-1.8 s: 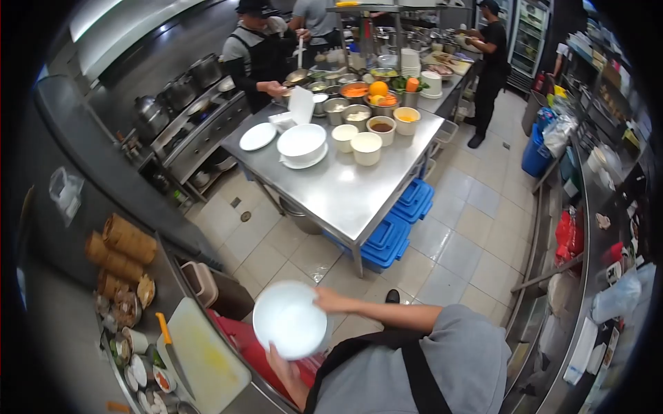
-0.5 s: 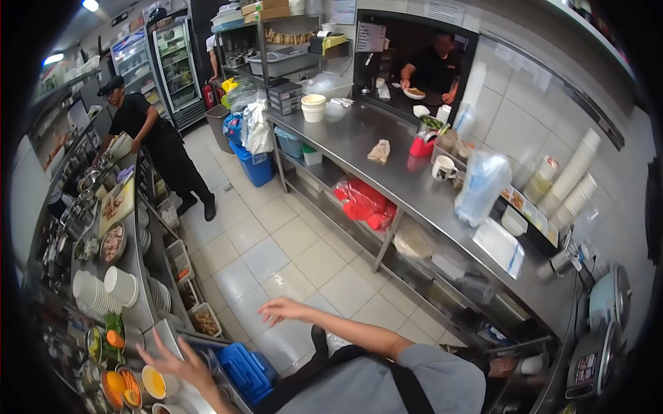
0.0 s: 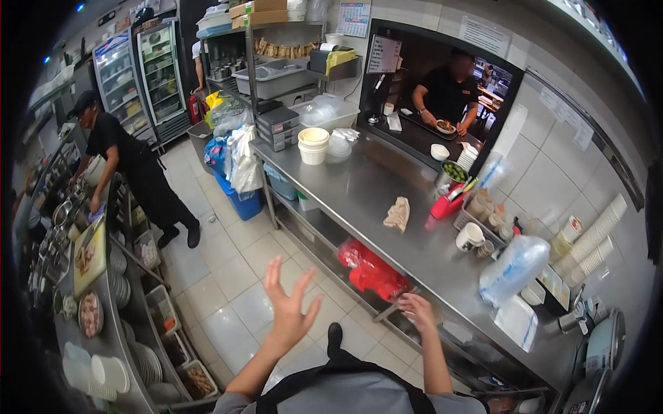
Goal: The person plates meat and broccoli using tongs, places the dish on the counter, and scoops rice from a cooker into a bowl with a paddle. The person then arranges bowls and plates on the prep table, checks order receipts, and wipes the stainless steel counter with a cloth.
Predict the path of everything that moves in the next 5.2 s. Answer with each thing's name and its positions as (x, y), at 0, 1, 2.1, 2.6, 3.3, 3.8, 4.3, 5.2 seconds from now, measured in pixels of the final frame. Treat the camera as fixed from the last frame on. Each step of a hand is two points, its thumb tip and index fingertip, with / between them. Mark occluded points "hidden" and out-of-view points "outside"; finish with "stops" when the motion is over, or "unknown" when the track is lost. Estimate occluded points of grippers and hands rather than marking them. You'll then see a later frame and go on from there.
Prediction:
large printed order receipt: hidden (325, 46) (391, 109) (415, 135) (399, 179) (390, 185) (407, 177) (402, 183)
short white order ticket: (548, 99) (548, 99) (548, 99) (548, 99) (542, 92) (535, 88) stops
medium white order ticket: (560, 111) (560, 111) (560, 111) (560, 111) (560, 111) (560, 111) (549, 107) (548, 101)
left hand: (315, 296)/(309, 272) (265, 136)/(263, 126) (396, 117)/(383, 102) (417, 146)/(418, 136) (401, 193)/(403, 183) (392, 200)/(392, 187) (411, 189)/(412, 181) (406, 192)/(402, 189)
right hand: (410, 295)/(404, 294) (329, 46)/(344, 40) (403, 116)/(402, 100) (478, 105)/(479, 99) (534, 102)/(541, 89) (538, 96)/(547, 92) (548, 116)/(550, 112) (563, 126)/(566, 125)

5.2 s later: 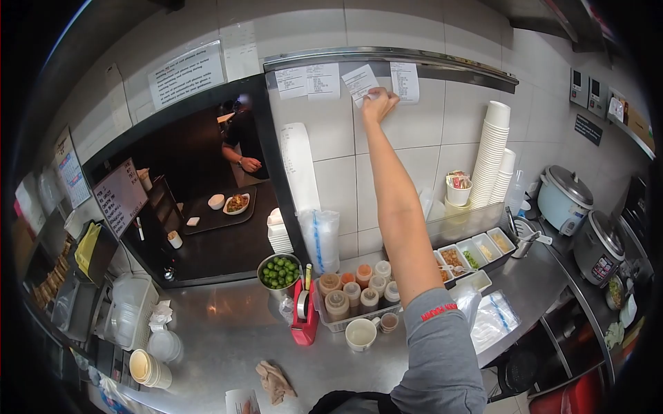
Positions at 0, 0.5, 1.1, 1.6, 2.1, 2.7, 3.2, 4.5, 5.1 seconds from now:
large printed order receipt: (240, 403) (244, 398) (246, 395) (244, 393) (235, 373) (235, 335) outside hidden hidden
small printed order receipt: hidden hidden hidden hidden (261, 353) (367, 73) (399, 71) hidden hidden
short white order ticket: (360, 84) (355, 78) (345, 74) (345, 74) (345, 74) (345, 74) (345, 74) hidden hidden
long white order ticket: (405, 82) (405, 82) (402, 80) (380, 92) (369, 84) (369, 84) (369, 84) hidden hidden
left hand: (254, 413)/(247, 404) (262, 411)/(253, 398) (262, 408)/(254, 395) (260, 403)/(253, 392) (255, 382)/(251, 373) (248, 344)/(236, 330) outside/(197, 410) unknown
right hand: (367, 97)/(371, 90) (360, 91)/(360, 85) (403, 84)/(402, 78) (388, 106)/(383, 93) (348, 91)/(342, 83) (380, 81)/(375, 73) (396, 71)/(413, 59) unknown

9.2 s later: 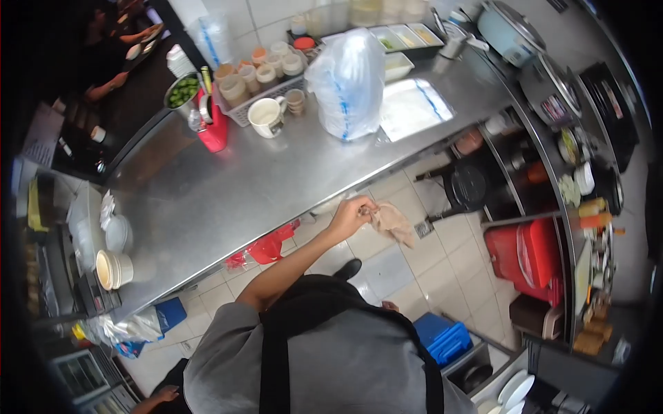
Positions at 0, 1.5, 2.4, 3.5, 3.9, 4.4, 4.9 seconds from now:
beige wiping cloth: (392, 223) (329, 189) (292, 175) (219, 187) (246, 134) (272, 254) hidden
left hand: (364, 215)/(368, 207) (168, 246)/(153, 241) (167, 245)/(155, 240) (167, 246)/(157, 241) (168, 247)/(159, 241) stops
right hand: (383, 300)/(381, 299) (324, 189)/(345, 182) (284, 186)/(279, 170) (216, 191)/(207, 183) (240, 146)/(234, 131) (262, 254)/(255, 252) (229, 251)/(212, 239)

